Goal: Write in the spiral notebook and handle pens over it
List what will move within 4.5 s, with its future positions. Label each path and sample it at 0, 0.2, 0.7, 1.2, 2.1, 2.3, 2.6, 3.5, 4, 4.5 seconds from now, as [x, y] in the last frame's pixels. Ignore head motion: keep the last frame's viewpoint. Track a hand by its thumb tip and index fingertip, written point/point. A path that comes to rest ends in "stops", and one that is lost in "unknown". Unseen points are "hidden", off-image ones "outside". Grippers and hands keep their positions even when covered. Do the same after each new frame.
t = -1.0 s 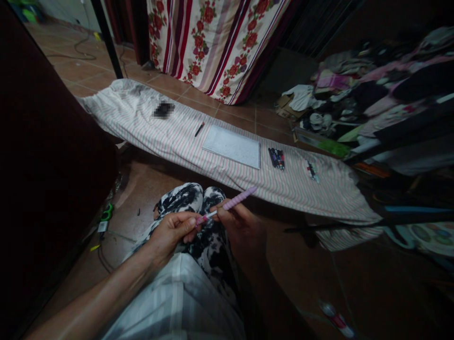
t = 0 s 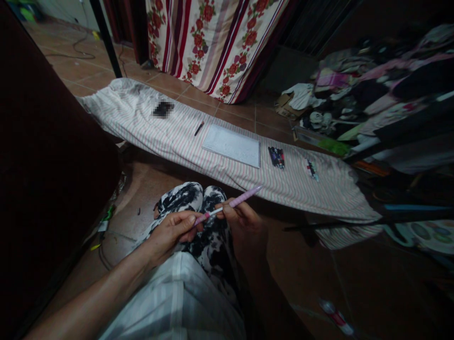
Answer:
pink pen: [226, 207] [226, 207] [224, 209] [222, 211] [221, 210] [221, 209] [222, 207] [208, 209] stops
left hand: [200, 217]/[207, 223] [202, 223]/[206, 219] [203, 222]/[204, 220] [203, 221]/[206, 221] [203, 223]/[206, 221] [204, 222]/[207, 223] [205, 222]/[209, 221] [201, 216]/[207, 215] stops
right hand: [224, 206]/[218, 208] [224, 206]/[219, 207] [221, 209]/[217, 213] [219, 211]/[215, 216] [216, 213]/[213, 216] [215, 212]/[213, 216] [215, 211]/[213, 214] [218, 206]/[217, 192] [219, 205]/[219, 197] [219, 210]/[220, 202]

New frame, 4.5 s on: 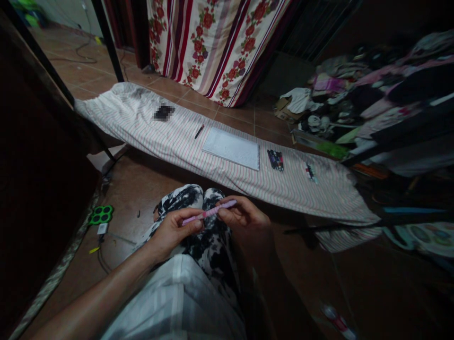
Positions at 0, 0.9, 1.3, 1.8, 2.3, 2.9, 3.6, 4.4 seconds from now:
pink pen: [209, 212] [210, 214] [210, 216] [211, 216] [212, 218] [214, 221] [199, 221] [207, 211]
left hand: [204, 223]/[207, 215] [206, 222]/[211, 224] [204, 223]/[211, 221] [206, 224]/[214, 210] [206, 225]/[216, 209] [209, 228]/[220, 215] [199, 228]/[207, 216] [205, 219]/[212, 209]
right hand: [219, 211]/[221, 203] [231, 207]/[226, 198] [229, 208]/[224, 204] [229, 210]/[226, 207] [230, 211]/[234, 221] [223, 205]/[239, 229] [220, 213]/[209, 211] [226, 212]/[217, 206]

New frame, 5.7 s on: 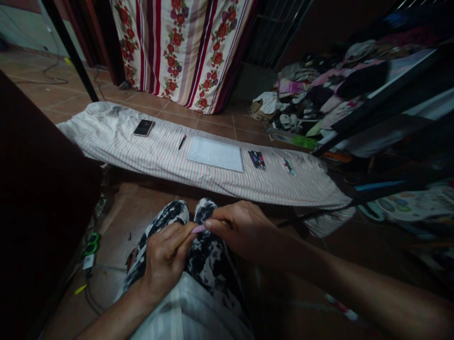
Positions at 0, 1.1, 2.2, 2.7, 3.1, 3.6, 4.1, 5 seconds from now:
pink pen: [196, 230] [201, 234] [198, 235] [197, 241] [199, 241] [194, 236] [194, 231] [192, 227]
left hand: [193, 237]/[202, 228] [198, 242]/[206, 227] [197, 241]/[203, 233] [194, 247]/[202, 242] [194, 249]/[201, 241] [195, 238]/[202, 237] [194, 236]/[202, 231] [195, 238]/[199, 217]
right hand: [207, 222]/[223, 237] [212, 221]/[229, 244] [210, 232]/[213, 235] [210, 237]/[217, 242] [210, 230]/[224, 251] [215, 234]/[215, 239] [204, 216]/[215, 239] [204, 213]/[214, 226]

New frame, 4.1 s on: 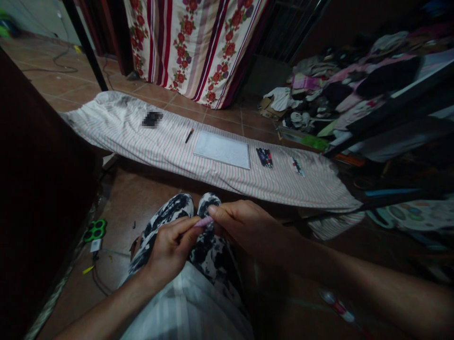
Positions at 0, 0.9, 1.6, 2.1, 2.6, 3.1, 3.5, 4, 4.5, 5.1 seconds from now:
pink pen: [201, 223] [199, 219] [203, 216] [203, 214] [204, 215] [201, 213] [203, 214] [204, 217] [214, 217] [218, 217]
left hand: [201, 228]/[208, 223] [202, 230]/[206, 210] [204, 230]/[210, 221] [203, 225]/[209, 228] [205, 226]/[210, 231] [203, 224]/[208, 228] [206, 225]/[209, 229] [207, 226]/[211, 229] [216, 227]/[219, 230] [220, 227]/[223, 230]
right hand: [212, 209]/[222, 232] [212, 206]/[221, 220] [212, 202]/[210, 203] [205, 200]/[211, 205] [205, 201]/[208, 201] [205, 206]/[201, 195] [206, 204]/[203, 195] [204, 209]/[206, 202] [214, 209]/[215, 205] [220, 210]/[218, 204]

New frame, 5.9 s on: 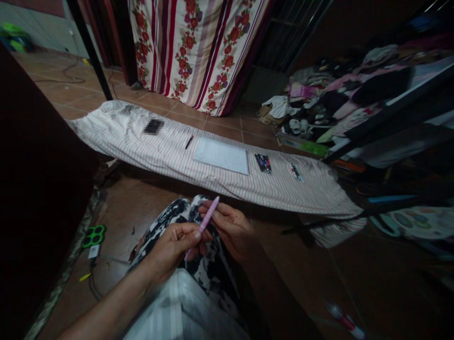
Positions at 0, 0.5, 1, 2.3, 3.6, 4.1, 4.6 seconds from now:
right hand: [212, 210]/[205, 204] [213, 210]/[206, 204] [217, 207]/[209, 201] [213, 210]/[213, 207] [216, 211]/[206, 205] [211, 214]/[201, 211] [214, 211]/[206, 213]

